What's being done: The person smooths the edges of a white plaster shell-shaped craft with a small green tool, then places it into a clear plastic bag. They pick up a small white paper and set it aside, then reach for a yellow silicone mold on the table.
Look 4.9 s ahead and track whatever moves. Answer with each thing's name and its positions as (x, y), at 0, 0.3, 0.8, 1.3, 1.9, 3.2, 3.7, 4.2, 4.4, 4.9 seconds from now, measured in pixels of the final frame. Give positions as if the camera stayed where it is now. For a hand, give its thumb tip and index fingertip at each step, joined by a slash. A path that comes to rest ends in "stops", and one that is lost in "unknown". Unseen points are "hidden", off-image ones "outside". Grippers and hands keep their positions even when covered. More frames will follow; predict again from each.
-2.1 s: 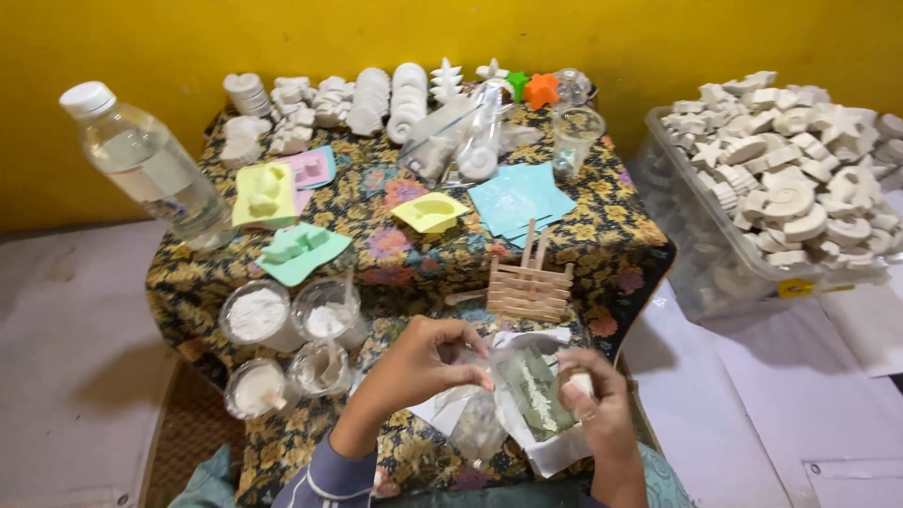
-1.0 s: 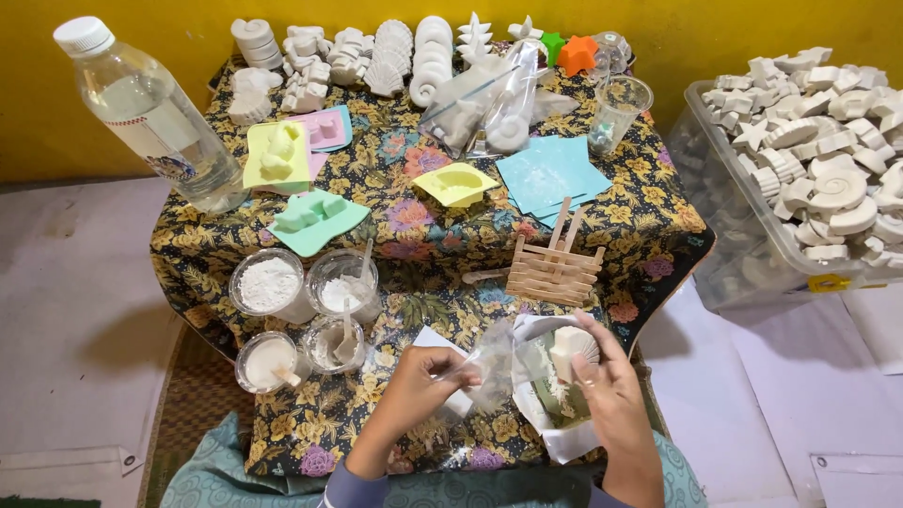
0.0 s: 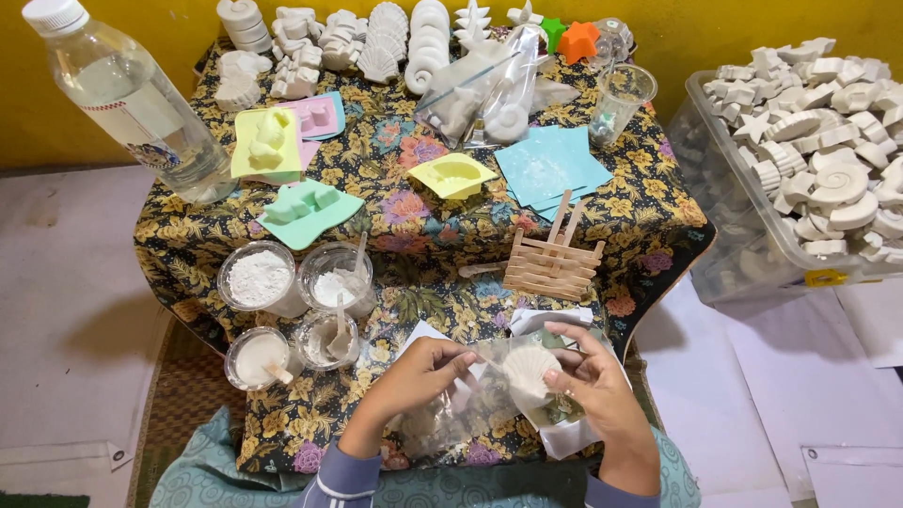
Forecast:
white plaster shell: (531, 371) (509, 372) (494, 352) (493, 373) (497, 372) (535, 368) (503, 367) (524, 344) (511, 351) (514, 362)
clear plastic bag: (466, 402) (463, 413) (460, 404) (462, 420) (473, 403) (540, 358) (520, 338) (569, 306) (562, 321) (555, 322)
left hand: (479, 358)/(484, 380) (489, 377)/(503, 373) (469, 340)/(491, 342) (476, 339)/(499, 351) (483, 341)/(507, 339) (545, 349)/(539, 347) (526, 290)/(521, 296) (486, 332)/(508, 326) (474, 332)/(494, 340) (480, 337)/(513, 330)
right hand: (542, 374)/(545, 331) (520, 382)/(518, 337) (515, 355)/(517, 329) (516, 389)/(504, 346) (524, 354)/(522, 354) (523, 369)/(516, 340) (503, 385)/(500, 356) (559, 341)/(547, 332) (559, 349)/(545, 377) (552, 344)/(542, 335)

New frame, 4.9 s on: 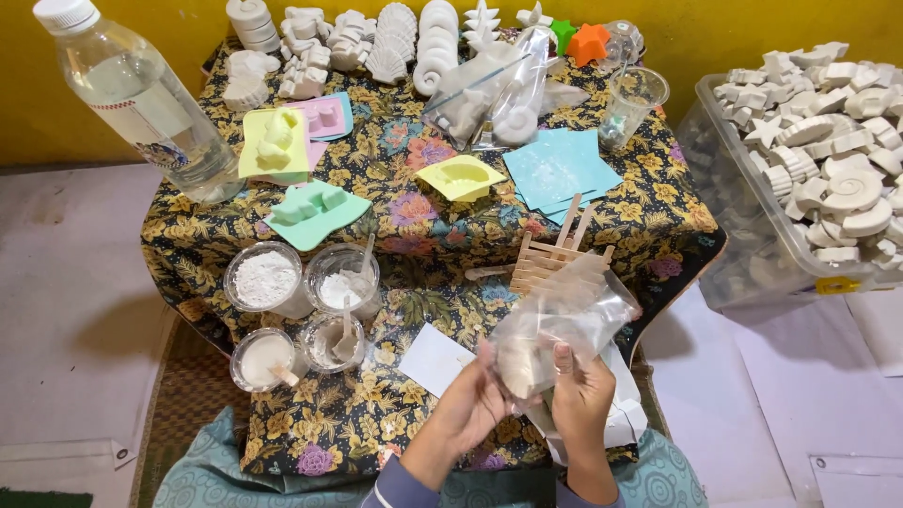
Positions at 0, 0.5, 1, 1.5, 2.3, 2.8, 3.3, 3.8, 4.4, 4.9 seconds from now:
white plaster shell: (519, 367) (464, 345) (467, 346) (446, 327) (448, 333) stops
clear plastic bag: (562, 327) (516, 323) (514, 335) (484, 298) (487, 304) (491, 305) (494, 310) stops
thin wooden paintbrush: hidden hidden hidden hidden (616, 277) (486, 290) (476, 307) stops
small blue paint pot: (611, 130) (611, 130) (611, 130) hidden hidden hidden hidden hidden (623, 66) (536, 277)
left hand: (485, 341)/(519, 334) (467, 345)/(462, 348) (466, 337)/(471, 323) (434, 319)/(450, 310) (433, 323)/(457, 315) (438, 321)/(466, 312) (439, 323)/(460, 319) (439, 320)/(462, 318) (439, 323)/(459, 319) (438, 323)/(454, 321)
right hand: (558, 349)/(548, 340) (595, 345)/(587, 350) (574, 354)/(577, 348) (605, 77)/(602, 84) (671, 258)/(671, 261) (530, 272)/(523, 278) (635, 101)/(639, 98) (626, 110)/(615, 110) (637, 54)/(650, 59) (556, 278)/(552, 269)

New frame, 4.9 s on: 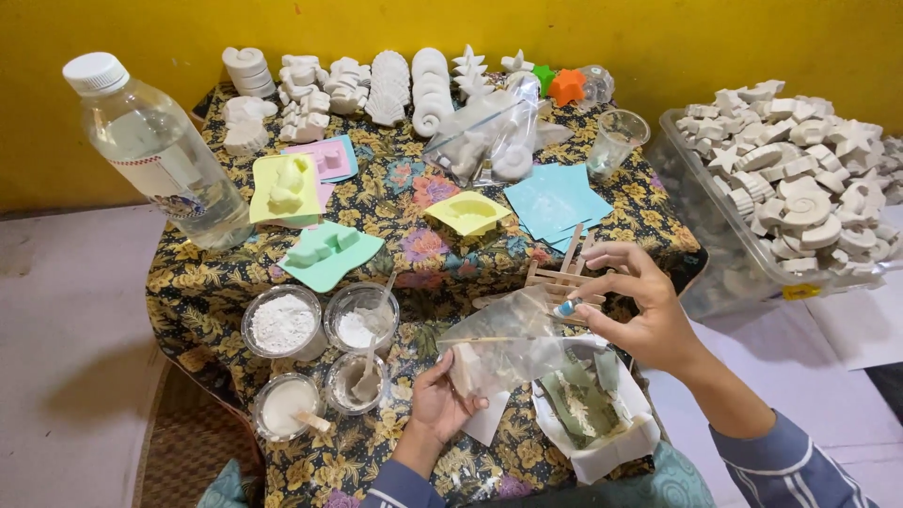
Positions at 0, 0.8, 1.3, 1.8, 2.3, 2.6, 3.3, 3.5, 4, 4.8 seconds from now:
white plaster shell: (466, 370) (471, 368) (471, 371) (472, 371) (472, 377) (472, 377) (489, 367) (498, 369) (481, 365) (476, 374)
clear plastic bag: (501, 343) (502, 338) (503, 346) (503, 345) (492, 350) (487, 344) (518, 341) (516, 322) (499, 351) (484, 356)
small blue paint pot: (564, 309) (541, 328) hidden hidden hidden hidden hidden hidden hidden hidden
left hand: (453, 355)/(468, 352) (456, 360)/(460, 358) (462, 365)/(480, 350) (461, 363)/(477, 351) (467, 374)/(488, 347) (466, 378)/(478, 345) (480, 374)/(484, 347) (494, 381)/(490, 353) (470, 390)/(467, 356) (449, 370)/(459, 361)
right hand: (578, 307)/(574, 300) (549, 323)/(538, 319) (518, 337)/(509, 326) (545, 291)/(566, 329) (525, 351)/(525, 355) (531, 354)/(527, 354) (486, 382)/(492, 355) (509, 371)/(510, 357) (498, 375)/(494, 370) (507, 364)/(518, 368)

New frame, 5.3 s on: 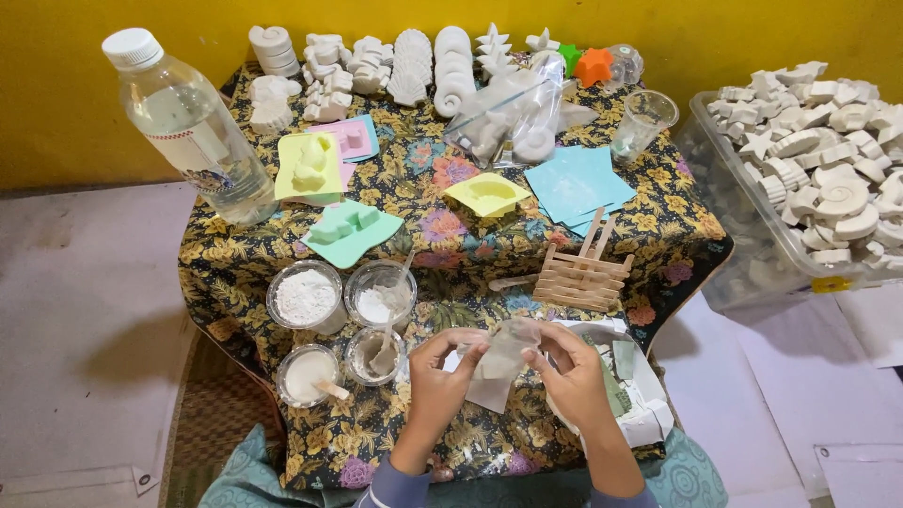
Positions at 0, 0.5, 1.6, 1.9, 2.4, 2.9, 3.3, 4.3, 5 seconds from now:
white plaster shell: (498, 360) (490, 364) (503, 389) (502, 391) (501, 393) (501, 354) (501, 352) hidden (494, 355)
clear plastic bag: (501, 350) (496, 354) (512, 386) (545, 446) (548, 450) (507, 347) (515, 339) (503, 339) (498, 349)
left hand: (487, 346)/(487, 340) (470, 333)/(466, 351) (499, 377)/(449, 323) (533, 432)/(522, 368) (531, 470)/(547, 457) (487, 346)/(502, 326) (488, 326)/(499, 327) (526, 365)/(493, 303) (478, 327)/(488, 339)
right hand: (521, 350)/(518, 325) (518, 342)/(523, 313) (526, 336)/(502, 349) (505, 341)/(496, 340) (541, 356)/(532, 354) (533, 336)/(526, 335) (507, 340)/(511, 318) (532, 307)/(527, 308) (513, 341)/(513, 339)

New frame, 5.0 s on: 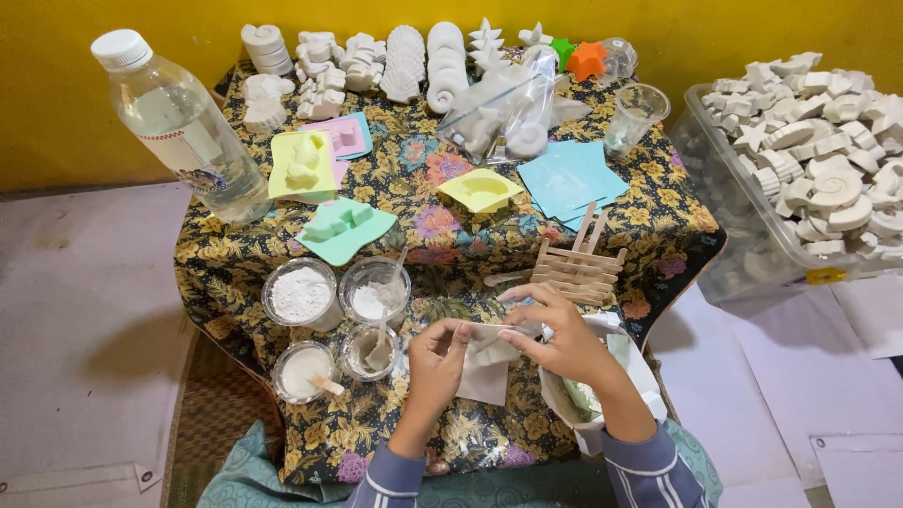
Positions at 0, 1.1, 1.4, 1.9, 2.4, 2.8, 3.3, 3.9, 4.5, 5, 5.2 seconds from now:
white plaster shell: (487, 349) (494, 345) (495, 355) (506, 283) (439, 116) (444, 122) stops
clear plastic bag: (490, 343) (499, 336) (504, 333) (522, 263) (458, 100) (465, 107) (467, 106) (477, 106) stops
left hand: (470, 322)/(480, 333) (492, 363)/(488, 338) (493, 361)/(479, 329) (461, 335)/(473, 337) (458, 330)/(470, 337) (458, 334)/(470, 340) (455, 333)/(469, 337) (454, 333)/(468, 339) (450, 385)/(446, 374) (450, 378)/(432, 356) (443, 378)/(435, 364)
right hand: (504, 334)/(504, 333) (510, 322)/(518, 332) (520, 300)/(518, 311) (540, 214)/(535, 242) (495, 70)/(503, 72) (489, 66)/(507, 73) (492, 104)/(507, 75) (493, 413)/(496, 381) (481, 368)/(486, 366) (544, 346)/(544, 332) (499, 338)/(497, 337)

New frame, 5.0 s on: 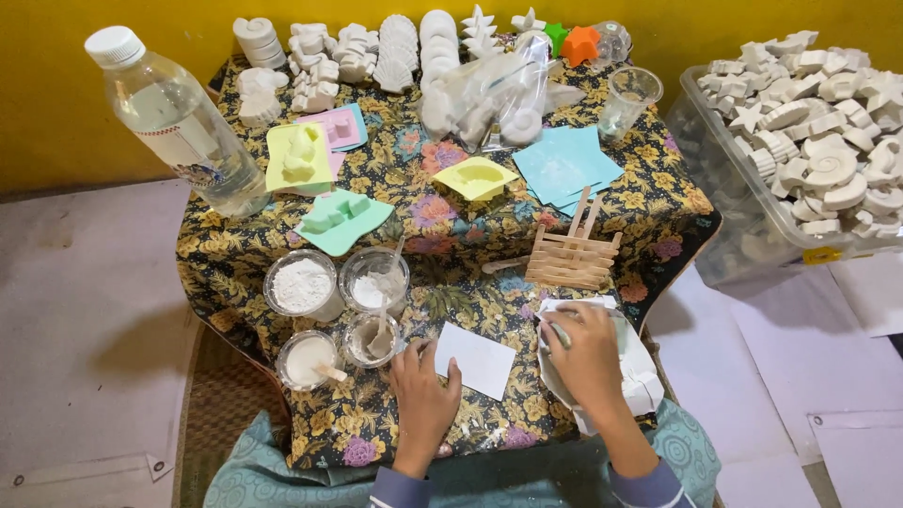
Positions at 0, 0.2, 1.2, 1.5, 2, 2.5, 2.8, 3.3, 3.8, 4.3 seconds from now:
small white paper: (474, 360) (475, 364) (474, 363) (471, 360) (467, 361) (474, 367) (487, 356) (591, 369) (597, 370) (595, 348)
left hand: (453, 362)/(435, 341) (447, 361)/(439, 349) (443, 359)/(439, 347) (440, 357)/(438, 346) (439, 359)/(440, 347) (437, 358)/(437, 345) (447, 349)/(448, 336) (567, 369)/(572, 362) (557, 365)/(563, 365) (528, 363)/(528, 342)
right hand: (545, 328)/(544, 315) (500, 322)/(498, 322) (584, 331)/(556, 311) (484, 359)/(482, 357) (471, 350)/(477, 352) (565, 367)/(562, 338) (576, 364)/(571, 354) (606, 377)/(586, 360) (623, 374)/(621, 359) (631, 363)/(625, 367)

